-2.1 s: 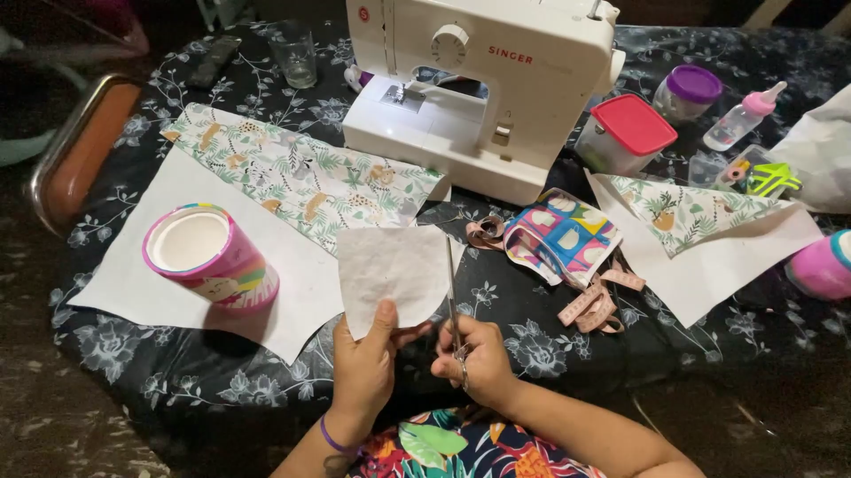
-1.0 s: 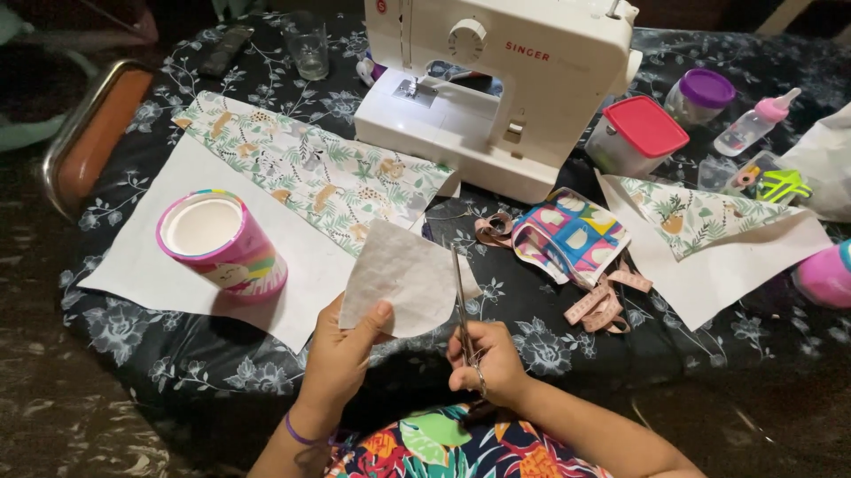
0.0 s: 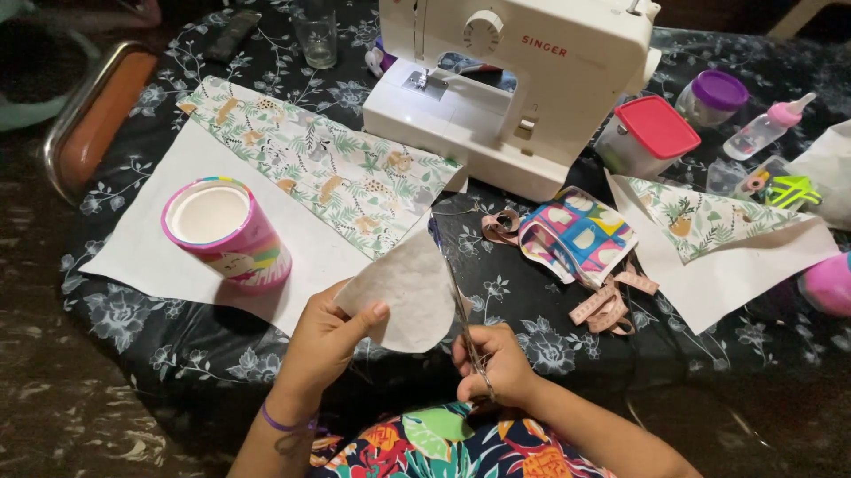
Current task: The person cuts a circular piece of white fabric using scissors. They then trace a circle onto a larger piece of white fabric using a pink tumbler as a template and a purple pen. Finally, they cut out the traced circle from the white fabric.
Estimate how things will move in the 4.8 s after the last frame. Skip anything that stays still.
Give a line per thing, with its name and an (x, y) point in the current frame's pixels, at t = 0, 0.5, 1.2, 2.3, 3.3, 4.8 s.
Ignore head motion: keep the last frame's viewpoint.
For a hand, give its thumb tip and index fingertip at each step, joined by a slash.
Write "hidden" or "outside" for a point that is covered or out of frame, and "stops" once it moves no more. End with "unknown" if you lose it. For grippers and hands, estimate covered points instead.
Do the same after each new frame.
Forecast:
small white round-cut fabric piece: (406, 295) (400, 294) (410, 309) (407, 315) (414, 327) (419, 338)
metal scissors: (468, 336) (467, 333) (471, 338) (473, 342) (476, 349) (482, 349)
left hand: (385, 304)/(377, 322) (380, 302)/(387, 286) (389, 305)/(397, 292) (393, 305)/(400, 293) (415, 319)/(424, 299) (423, 329)/(432, 278)
right hand: (447, 396)/(463, 366) (448, 387)/(472, 368) (455, 399)/(470, 373) (465, 405)/(477, 376) (483, 416)/(479, 382) (490, 411)/(496, 383)

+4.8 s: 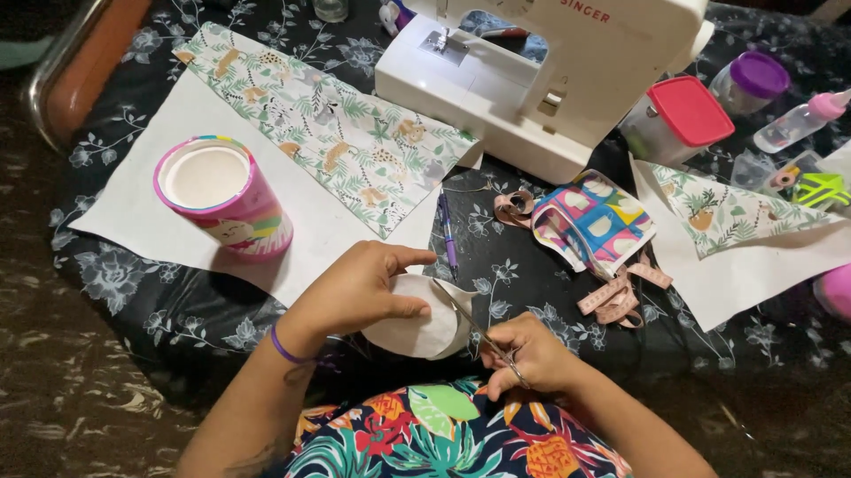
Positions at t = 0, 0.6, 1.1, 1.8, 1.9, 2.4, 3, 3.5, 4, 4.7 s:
small white round-cut fabric piece: (420, 320) (420, 325) (422, 328) (430, 313) (433, 304) (439, 324) (429, 321) (442, 303) (449, 320) (444, 322)
metal scissors: (484, 335) (492, 337) (493, 334) (504, 330) (506, 326) (507, 334) (503, 334) (512, 332) (515, 336) (510, 340)
left hand: (425, 312)/(437, 258) (438, 317)/(449, 253) (444, 326)/(454, 250) (445, 310)/(447, 251) (446, 294)/(447, 246) (455, 319)/(455, 251) (447, 319)/(452, 258) (451, 284)/(426, 299) (465, 301)/(454, 312) (460, 308)/(444, 314)
right hand: (489, 399)/(496, 369) (496, 401)/(519, 366) (501, 393)/(516, 363) (506, 391)/(520, 369) (508, 390)/(523, 367) (510, 397)/(506, 361) (505, 396)/(519, 370) (509, 398)/(522, 371) (522, 404)/(515, 372) (513, 402)/(518, 374)

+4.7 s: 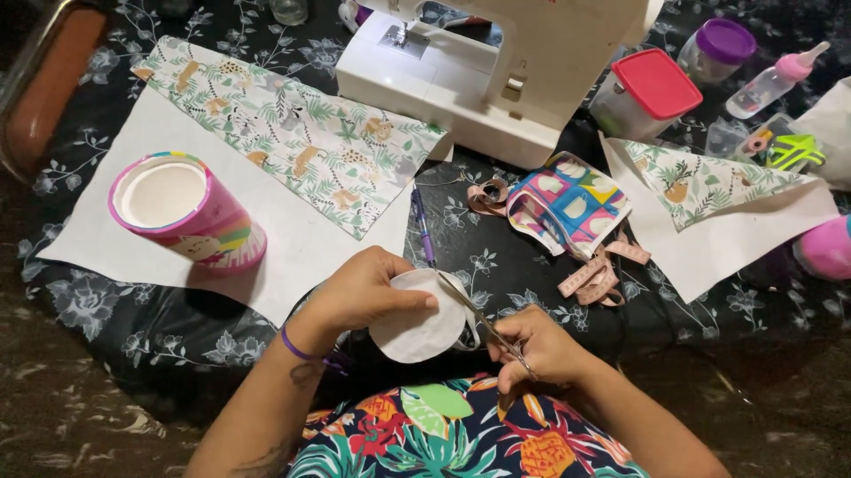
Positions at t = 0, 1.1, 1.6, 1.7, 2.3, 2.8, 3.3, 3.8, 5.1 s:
right hand: (495, 390)/(501, 362) (499, 394)/(492, 361) (498, 387)/(503, 358) (500, 384)/(503, 357) (499, 389)/(513, 363) (516, 395)/(497, 362) (502, 392)/(504, 362) stops

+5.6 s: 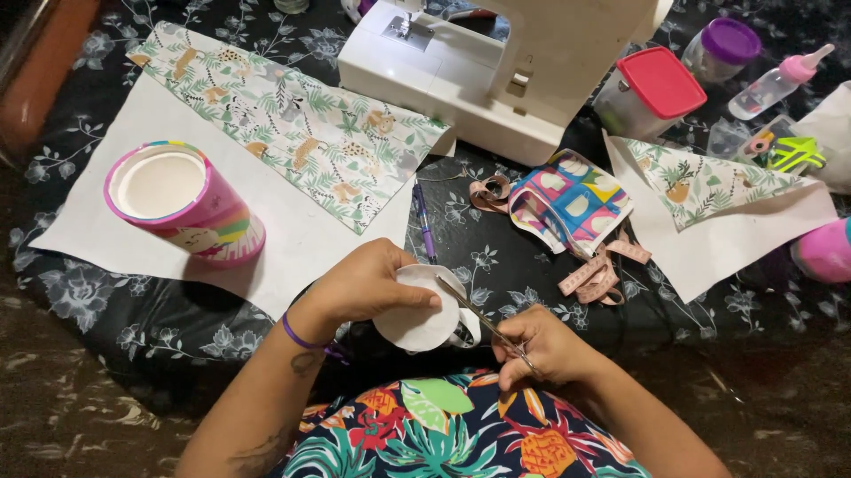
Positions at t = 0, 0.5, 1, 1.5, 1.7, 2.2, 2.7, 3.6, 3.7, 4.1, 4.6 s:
right hand: (495, 388)/(508, 363) (505, 394)/(495, 362) (493, 393)/(499, 362) (492, 391)/(501, 363) (495, 388)/(506, 364) (511, 400)/(500, 368) (494, 399)/(504, 368) (495, 398)/(496, 363) (490, 396)/(493, 359) (486, 389)/(496, 361) (484, 387)/(500, 363)

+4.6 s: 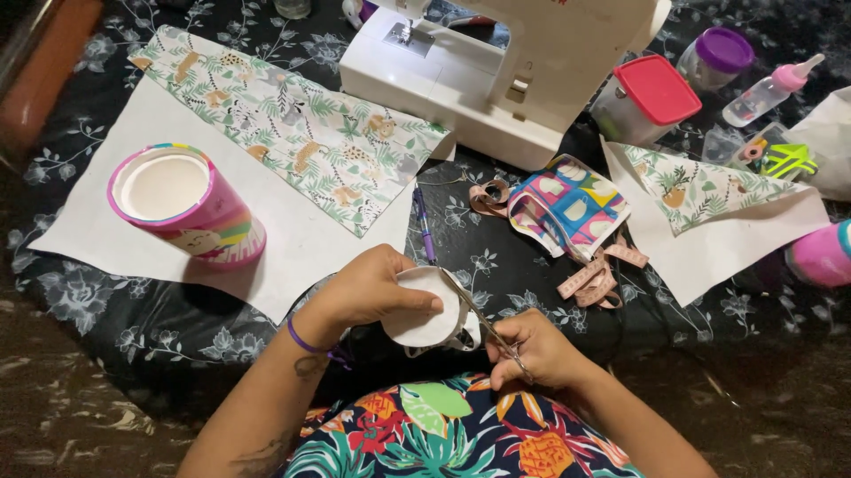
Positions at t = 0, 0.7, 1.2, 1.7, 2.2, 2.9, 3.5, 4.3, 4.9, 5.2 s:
small white round-cut fabric piece: (422, 308) (431, 309) (426, 312) (419, 308) (420, 296) (430, 315) (423, 322) (422, 325) (449, 293) (450, 267)
metal scissors: (488, 325) (495, 328) (487, 323) (485, 320) (490, 317) (491, 325) (488, 326) (506, 295) (493, 252) (490, 251)
left hand: (440, 304)/(427, 308) (444, 302)/(420, 309) (441, 310)/(423, 311) (435, 308)/(408, 307) (430, 284)/(425, 296) (443, 302)/(426, 313) (436, 312)/(416, 318) (428, 318)/(416, 326) (454, 274)/(442, 297) (445, 261)/(447, 268)
right hand: (484, 387)/(500, 364) (501, 386)/(491, 353) (491, 385)/(493, 354) (491, 381)/(502, 357) (491, 381)/(506, 358) (492, 388)/(496, 354) (494, 385)/(516, 357) (486, 338)/(500, 323) (508, 261)/(513, 260) (650, 222)/(658, 212)

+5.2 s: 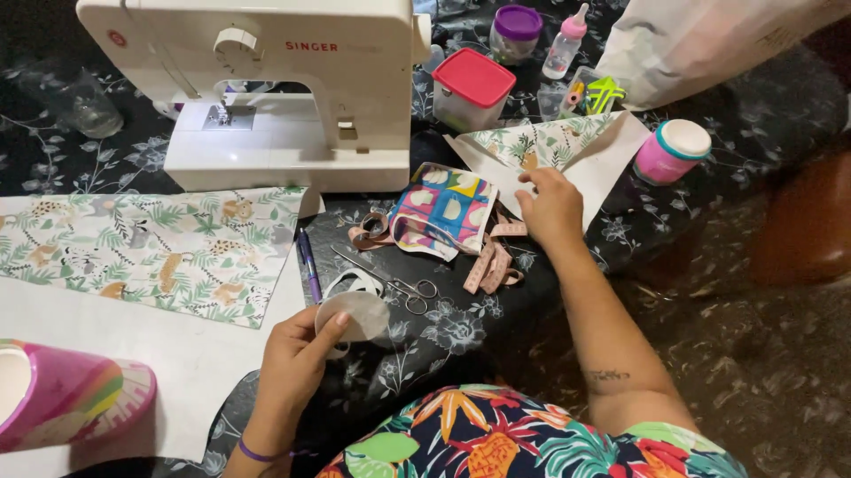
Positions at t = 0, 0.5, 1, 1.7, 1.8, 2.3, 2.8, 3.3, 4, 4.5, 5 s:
small white round-cut fabric piece: (354, 317) (323, 302) (284, 299) (28, 344) (33, 333) (182, 280) (191, 238) (184, 266) (190, 269) stops
smaller jungle-print fabric sheet with white back: (561, 165) (552, 168) (639, 66) (377, 356) (317, 368) (285, 359) (304, 338) (290, 318) (283, 324) (274, 321) (266, 319)
left hand: (344, 315)/(353, 319) (321, 304)/(322, 302) (276, 308)/(293, 297) (6, 372)/(25, 346) (22, 361)/(21, 331) (164, 285)/(152, 287) (174, 257)/(164, 260) (215, 258)/(174, 269) (219, 263)/(170, 271) (214, 253)/(187, 253) (205, 260)/(174, 249)
right hand: (518, 192)/(521, 180) (546, 160)/(541, 160) outside (263, 136)/(269, 140) (244, 189)/(243, 183) (232, 248)/(229, 256) (238, 242)/(234, 240) (230, 235)/(236, 238) (229, 241)/(227, 240) (225, 239)/(209, 218) (229, 240)/(196, 209)

